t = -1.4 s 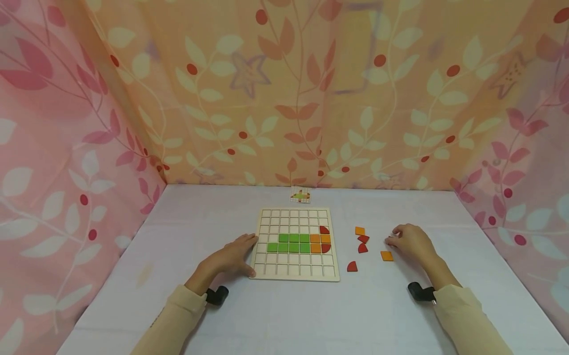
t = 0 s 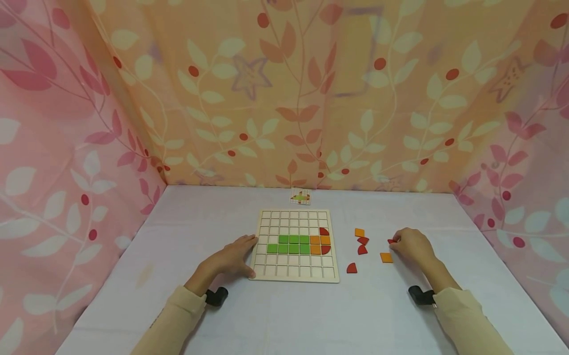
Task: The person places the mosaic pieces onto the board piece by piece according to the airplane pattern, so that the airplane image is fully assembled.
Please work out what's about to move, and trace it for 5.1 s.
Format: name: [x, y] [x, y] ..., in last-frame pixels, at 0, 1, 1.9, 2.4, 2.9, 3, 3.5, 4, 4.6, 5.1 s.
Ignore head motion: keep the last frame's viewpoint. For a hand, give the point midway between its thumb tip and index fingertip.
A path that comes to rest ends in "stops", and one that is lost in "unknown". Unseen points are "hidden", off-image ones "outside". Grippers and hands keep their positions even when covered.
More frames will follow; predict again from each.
red quarter-circle mosaic piece: [392, 241] [392, 242] [367, 228] [351, 224] [333, 220] [330, 220] [309, 220] [291, 224] [278, 232] [272, 237]
right hand: [394, 248] [393, 248] [365, 232] [350, 227] [331, 223] [327, 223] [306, 224] [290, 228] [275, 235] [270, 241]

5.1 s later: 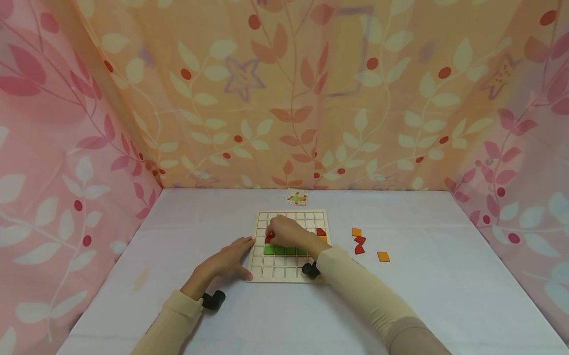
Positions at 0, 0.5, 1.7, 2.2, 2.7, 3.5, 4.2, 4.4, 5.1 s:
right hand: [266, 242] [267, 243] [274, 235] [297, 232] [323, 238] [349, 240] [361, 243] stops

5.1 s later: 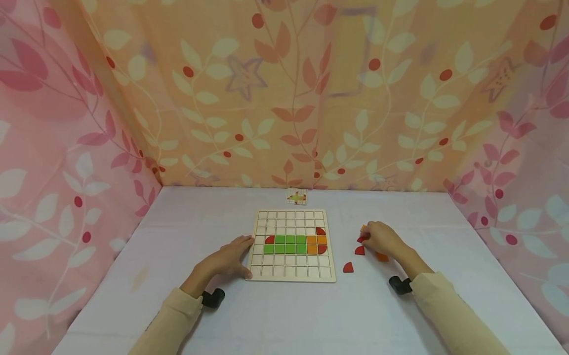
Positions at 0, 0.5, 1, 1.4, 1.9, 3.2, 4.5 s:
red quarter-circle mosaic piece: [363, 238] [362, 238] [362, 238] [352, 238] [333, 235] [275, 239] [258, 248]
right hand: [363, 243] [362, 243] [360, 243] [351, 240] [331, 238] [274, 243] [256, 252]

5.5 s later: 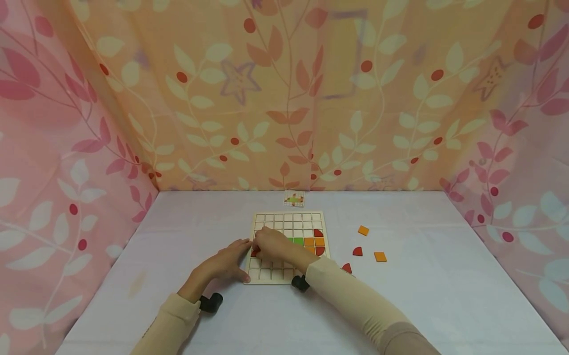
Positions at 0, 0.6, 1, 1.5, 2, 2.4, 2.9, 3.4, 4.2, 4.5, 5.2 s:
orange square mosaic piece: [363, 231] [363, 231] [363, 231] hidden hidden hidden [362, 229] [362, 229] [362, 228] [352, 227] [324, 223]
right hand: [255, 256] [261, 246] [281, 237] [313, 223] [340, 222] [356, 226] [363, 232] [363, 232] [361, 232] [351, 230] [321, 226]

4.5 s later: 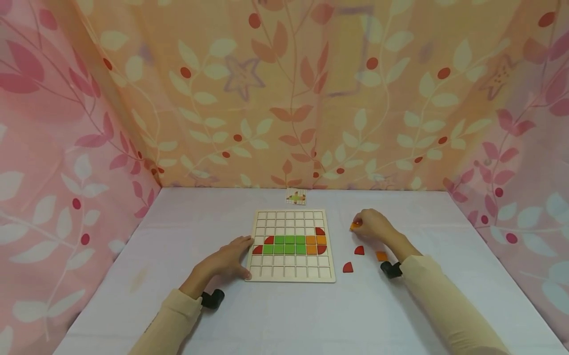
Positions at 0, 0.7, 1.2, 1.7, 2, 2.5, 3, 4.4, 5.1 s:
orange square mosaic piece: [355, 226] [326, 222] [306, 224] [294, 229] stops
right hand: [354, 229] [323, 225] [304, 226] [290, 231] [287, 233] [288, 232] [295, 230] [349, 246] [358, 253]

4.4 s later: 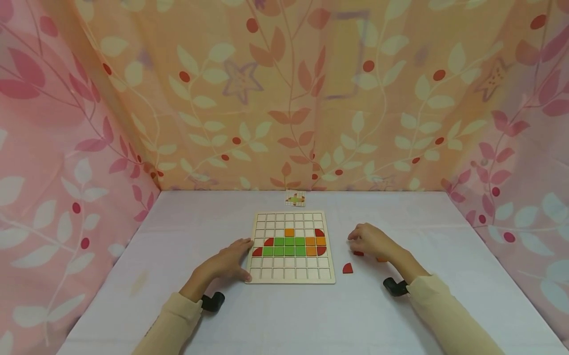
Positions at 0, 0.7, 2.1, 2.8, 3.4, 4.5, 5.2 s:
red quarter-circle mosaic piece: [358, 253] [359, 251] [357, 250] [358, 250] [358, 251] [345, 231] [323, 218]
right hand: [348, 247] [357, 254] [358, 254] [358, 255] [359, 255] [345, 233] [322, 220]

